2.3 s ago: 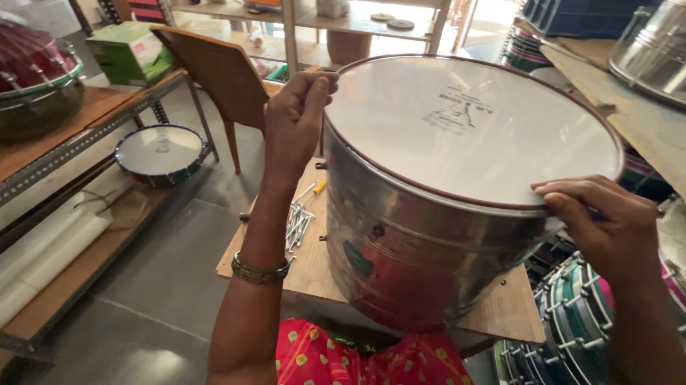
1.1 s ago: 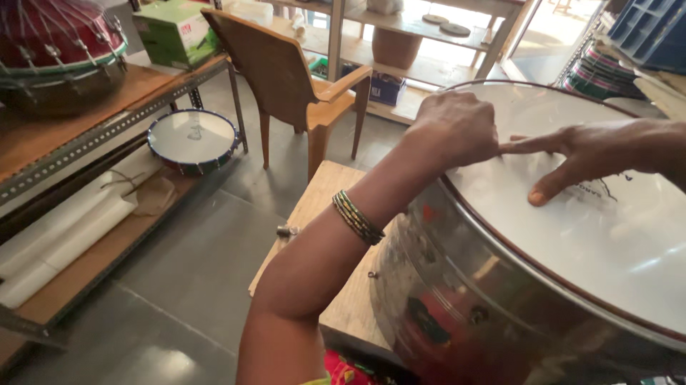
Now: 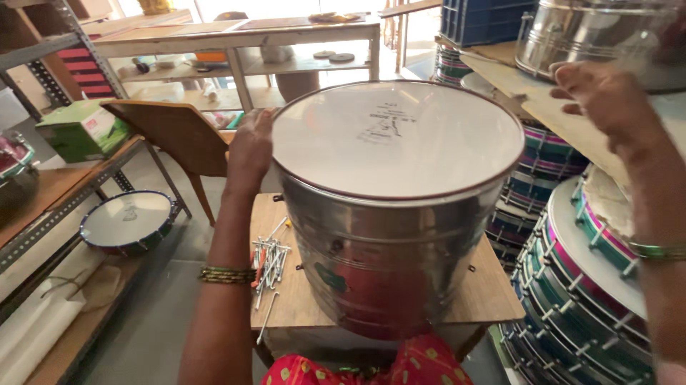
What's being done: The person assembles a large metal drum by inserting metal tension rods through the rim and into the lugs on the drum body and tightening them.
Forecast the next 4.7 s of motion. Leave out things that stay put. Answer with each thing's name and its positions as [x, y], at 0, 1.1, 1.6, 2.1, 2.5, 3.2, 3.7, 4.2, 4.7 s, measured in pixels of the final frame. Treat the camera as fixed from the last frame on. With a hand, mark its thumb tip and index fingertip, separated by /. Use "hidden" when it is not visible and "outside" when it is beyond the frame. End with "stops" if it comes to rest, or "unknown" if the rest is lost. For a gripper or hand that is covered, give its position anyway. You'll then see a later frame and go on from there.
large steel drum with white head: [392, 198] [385, 197] [391, 194] [389, 191] [391, 188] [405, 192] [408, 183] [377, 179] [387, 179]
left hand: [264, 112]/[266, 112] [269, 152]/[275, 136] [269, 154]/[268, 138] [268, 155]/[257, 136] [269, 152]/[252, 131] [261, 154]/[262, 127] [258, 161]/[249, 131] [264, 137]/[268, 122] [225, 264]/[214, 256]
right hand: [563, 68]/[559, 72] [516, 123]/[506, 121] [516, 128]/[507, 126] [513, 129]/[502, 129] [517, 133]/[505, 124] [489, 122]/[473, 115] [485, 125]/[469, 120] [462, 205]/[445, 200] [402, 340]/[390, 340]

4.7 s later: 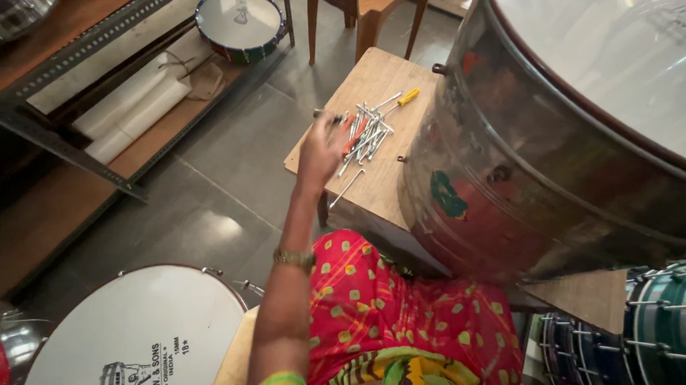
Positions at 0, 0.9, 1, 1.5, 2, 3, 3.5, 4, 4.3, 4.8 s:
hooked metal tension rod: [346, 188] [339, 181] [346, 160] [471, 262] [546, 271] [630, 255] [656, 255] outside outside outside
left hand: [343, 126]/[333, 111] [338, 198]/[343, 192] [350, 195]/[355, 188] [452, 270]/[448, 261] [559, 307]/[580, 260] [681, 296]/outside outside outside outside outside
right hand: [512, 309]/[490, 297] [567, 303]/[536, 285] [488, 285]/[477, 264] [470, 274]/[478, 258] [531, 303]/[522, 294] [585, 305]/[589, 292] [603, 307]/[599, 279] [638, 288]/[629, 279] [633, 290]/[625, 277] [609, 286]/[603, 274]

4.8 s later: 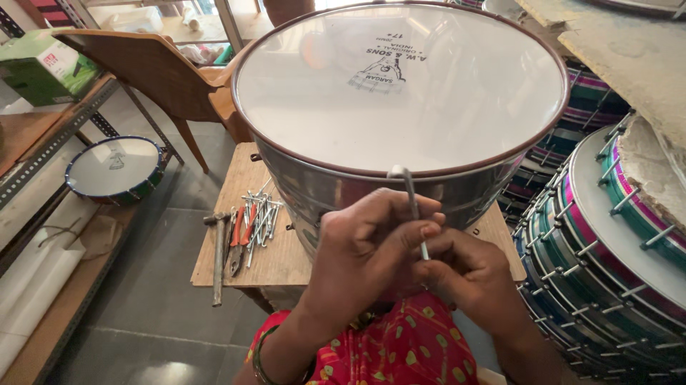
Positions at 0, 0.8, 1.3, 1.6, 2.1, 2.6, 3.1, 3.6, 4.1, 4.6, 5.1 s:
large steel drum with white head: [394, 137] [394, 137] [394, 137] [394, 137] [394, 137] [390, 135] [380, 150] [385, 151] [387, 151] [392, 145] [390, 142]
hooked metal tension rod: [414, 212] [369, 244] [367, 243] [394, 238] [473, 231] [558, 186] [496, 201] [483, 190] [466, 173] hidden hidden
left hand: [429, 224]/[426, 208] [399, 257]/[388, 246] [398, 259]/[388, 245] [405, 262]/[406, 235] [468, 260]/[467, 239] [455, 185]/[459, 159] [438, 169]/[450, 148] [437, 169]/[451, 145] [458, 174]/[453, 137] [474, 157]/[466, 155] [470, 161]/[462, 161]
right hand: [422, 269]/[420, 260] [398, 287]/[403, 279] [406, 284]/[405, 277] [449, 256]/[434, 259] [473, 246]/[471, 237] [555, 188]/[560, 188] [502, 202]/[504, 206] [484, 192]/[486, 193] [461, 189]/[465, 183] [369, 328]/[366, 311] [407, 270]/[413, 254]

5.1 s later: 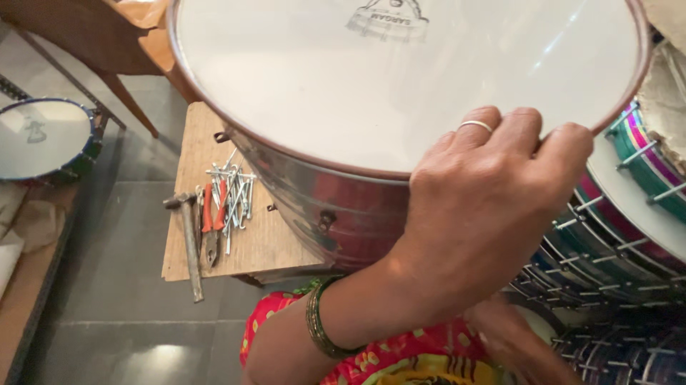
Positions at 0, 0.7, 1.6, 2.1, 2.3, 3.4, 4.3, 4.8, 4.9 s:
large steel drum with white head: [397, 112] [423, 102] [424, 97] [415, 99] [416, 98] [410, 98] [418, 100] [430, 102] [430, 105]
left hand: [556, 158]/[546, 159] [597, 156]/[554, 160] [596, 165]/[552, 166] [591, 166]/[548, 167] [594, 164]/[549, 170] [589, 157]/[545, 164] [569, 161]/[547, 157] [594, 161]/[552, 159] [593, 161]/[551, 160]
right hand: [422, 267]/[424, 244] [474, 228]/[457, 212] [475, 232]/[455, 222] [454, 264]/[456, 233] [476, 233]/[462, 235] [477, 240]/[474, 222] [473, 221]/[600, 159] [473, 241]/[603, 162] [484, 215]/[614, 145]

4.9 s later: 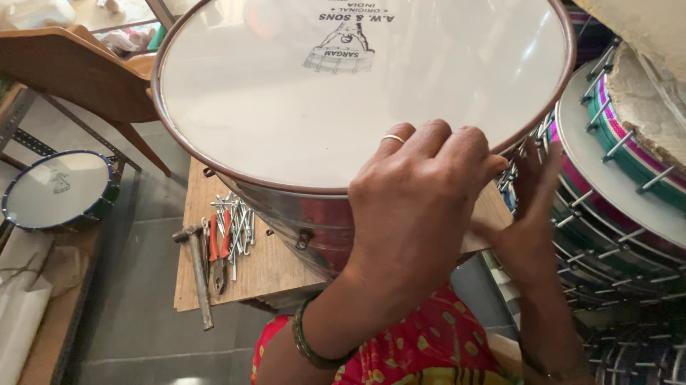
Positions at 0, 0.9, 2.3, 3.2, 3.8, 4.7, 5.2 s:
right hand: [455, 220]/[562, 144] [470, 207]/[590, 143] [445, 242]/[500, 214] [446, 241]/[500, 212] [446, 244]/[502, 219] [465, 233]/[471, 268] [469, 233]/[474, 270]

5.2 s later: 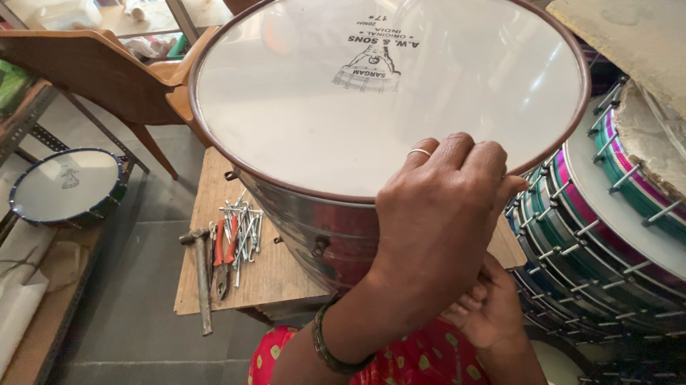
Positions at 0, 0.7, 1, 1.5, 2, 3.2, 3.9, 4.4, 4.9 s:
large steel drum with white head: [383, 139] [383, 138] [383, 139] [388, 142] [388, 151] [401, 155] [372, 148] [399, 141] [406, 149]
left hand: [522, 186]/[488, 179] [521, 186]/[487, 178] [524, 186]/[489, 182] [527, 186]/[492, 182] [537, 189]/[497, 178] [250, 187]/[242, 177] [272, 233]/[258, 232] [390, 261]/[372, 266] [375, 266]/[355, 265]
right hand: [479, 249]/[483, 285] [476, 251]/[483, 277] [475, 248]/[472, 263] [475, 247]/[471, 259] [481, 242]/[459, 251] [389, 318]/[435, 270] [418, 274]/[479, 215] [494, 222]/[499, 177] [506, 215]/[506, 194]

